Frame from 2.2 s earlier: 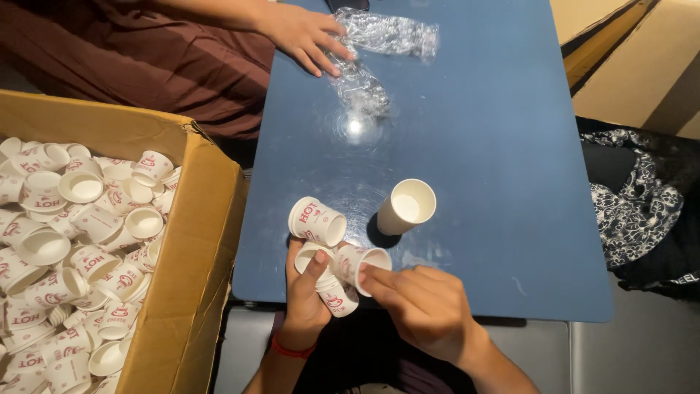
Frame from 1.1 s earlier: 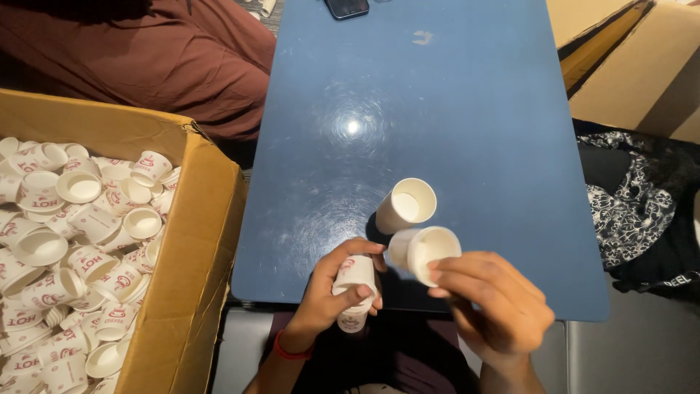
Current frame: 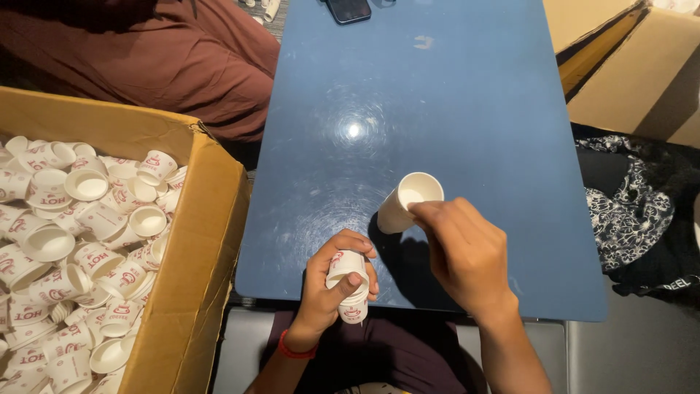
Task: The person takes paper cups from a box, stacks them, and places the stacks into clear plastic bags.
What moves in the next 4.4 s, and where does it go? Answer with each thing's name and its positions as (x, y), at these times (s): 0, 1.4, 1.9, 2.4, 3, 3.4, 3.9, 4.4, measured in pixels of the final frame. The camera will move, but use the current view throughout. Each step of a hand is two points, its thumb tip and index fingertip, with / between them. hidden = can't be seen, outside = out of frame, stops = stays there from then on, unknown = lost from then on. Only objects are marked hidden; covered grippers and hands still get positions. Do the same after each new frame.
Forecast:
tall stack of paper cups: (409, 204) (358, 252) (355, 240) (359, 243) (330, 236) (445, 309) (608, 311) (551, 330)
clear plastic bag: hidden hidden hidden hidden (465, 203) (465, 203) (465, 203) (451, 171)
left hand: (359, 274)/(367, 252) (341, 233)/(349, 204) (351, 226)/(363, 208) (357, 230)/(369, 210) (317, 227)/(337, 213) (420, 308)/(431, 265) (372, 221)/(369, 199) (444, 264)/(446, 236)
right hand: (425, 217)/(424, 207) (359, 347)/(345, 303) unknown

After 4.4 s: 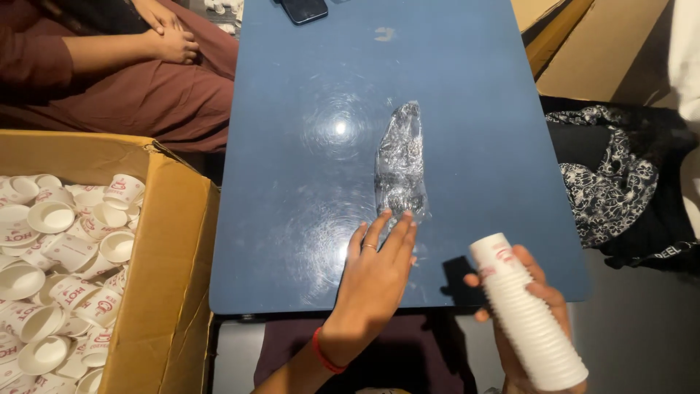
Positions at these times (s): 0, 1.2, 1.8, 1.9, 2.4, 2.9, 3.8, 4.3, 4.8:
tall stack of paper cups: (527, 313) (454, 333) (444, 342) (446, 340) (461, 327) (435, 330) (436, 322) (431, 293) (437, 279)
clear plastic bag: (400, 166) (418, 197) (421, 206) (421, 206) (422, 210) (417, 201) (422, 203) (439, 219) (453, 221)
left hand: (414, 259)/(414, 230) (395, 254)/(401, 243) (395, 260)/(404, 251) (396, 259)/(407, 245) (393, 264)/(399, 261) (393, 265)/(415, 240) (415, 279)/(430, 265) (423, 325)/(447, 318) (423, 339)/(440, 331)
right hand: (541, 300)/(520, 256) (450, 345)/(457, 328) (448, 336)/(435, 313) (448, 335)/(437, 308) (469, 321)/(465, 294) (435, 343)/(435, 319) (426, 332)/(433, 302) (421, 306)/(478, 287) (434, 294)/(462, 269)

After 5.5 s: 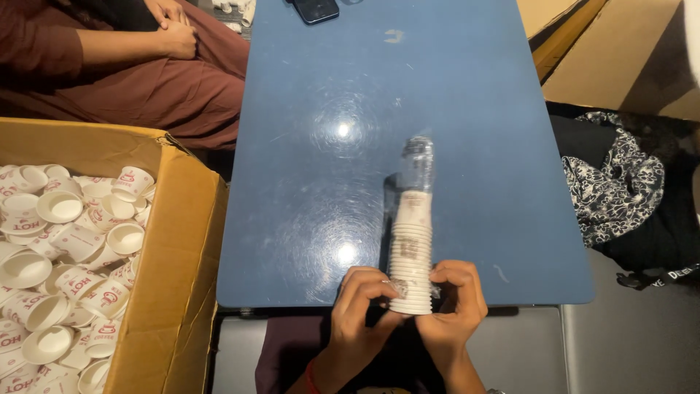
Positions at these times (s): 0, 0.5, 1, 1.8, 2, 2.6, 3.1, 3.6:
tall stack of paper cups: (411, 253) (377, 260) (376, 267) (380, 264) (379, 260) (390, 243) (403, 276) (400, 269)
clear plastic bag: (412, 224) (379, 229) (381, 241) (383, 260) (375, 266) (391, 249) (401, 275) (397, 269)
left hand: (412, 311)/(392, 291) (373, 290)/(353, 283) (364, 288)/(344, 289) (356, 292)/(345, 290) (353, 291)/(338, 288) (388, 329)/(377, 291) (419, 302)/(374, 258) (422, 299)/(411, 275)
right hand: (410, 286)/(434, 273) (394, 289)/(397, 284) (385, 308)/(387, 314) (369, 336)/(371, 333) (355, 346)/(358, 344) (409, 304)/(414, 287) (412, 312)/(452, 306) (407, 299)/(406, 301)

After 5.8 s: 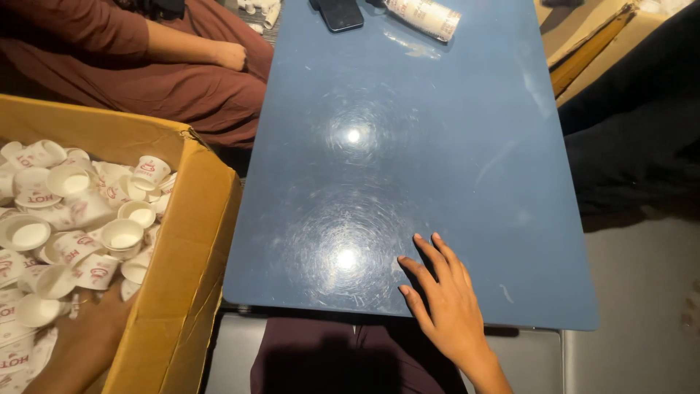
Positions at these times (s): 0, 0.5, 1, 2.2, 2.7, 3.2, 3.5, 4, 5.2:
handful of paper cups: hidden hidden hidden hidden (323, 346) (335, 266) (337, 258) (357, 263) (360, 268)
white paper cup: hidden hidden hidden hidden hidden (411, 250) (415, 224) (416, 230) (416, 230)
right hand: (400, 286)/(401, 260) (399, 285)/(399, 262) (399, 278)/(400, 258) (392, 297)/(388, 278) (342, 351)/(331, 326) (421, 269)/(426, 244) (418, 249)/(403, 226) (378, 285)/(373, 271) (402, 277)/(408, 259)

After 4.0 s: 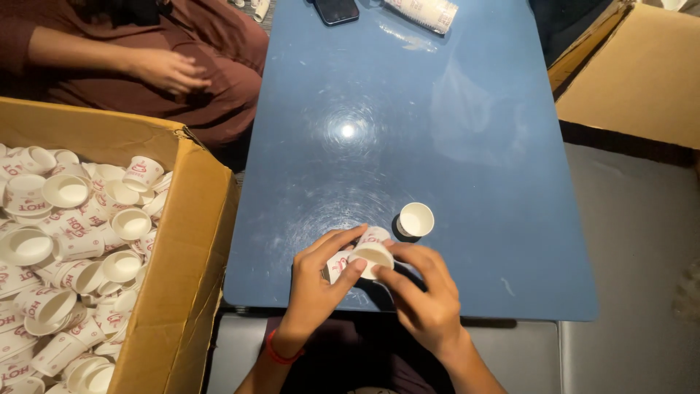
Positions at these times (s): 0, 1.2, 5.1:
left hand: (360, 260)/(362, 225) (373, 279)/(367, 233) unknown
right hand: (381, 280)/(376, 266) (404, 272)/(410, 254) (525, 272)/(530, 258)

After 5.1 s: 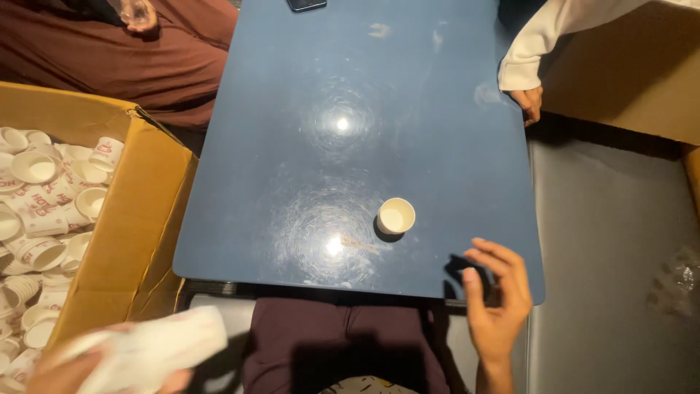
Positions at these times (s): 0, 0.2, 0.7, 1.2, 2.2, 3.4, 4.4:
handful of paper cups: hidden (327, 319) (350, 301) (349, 254) (347, 249) (343, 294) (358, 326)
short stack of paper cups: hidden hidden (417, 306) (407, 266) hidden hidden hidden
right hand: (471, 268)/(475, 253) (392, 320)/(404, 289) (408, 331)/(438, 292) (412, 284)/(409, 267) (404, 257)/(410, 242) (448, 254)/(446, 238) (453, 247)/(456, 241)

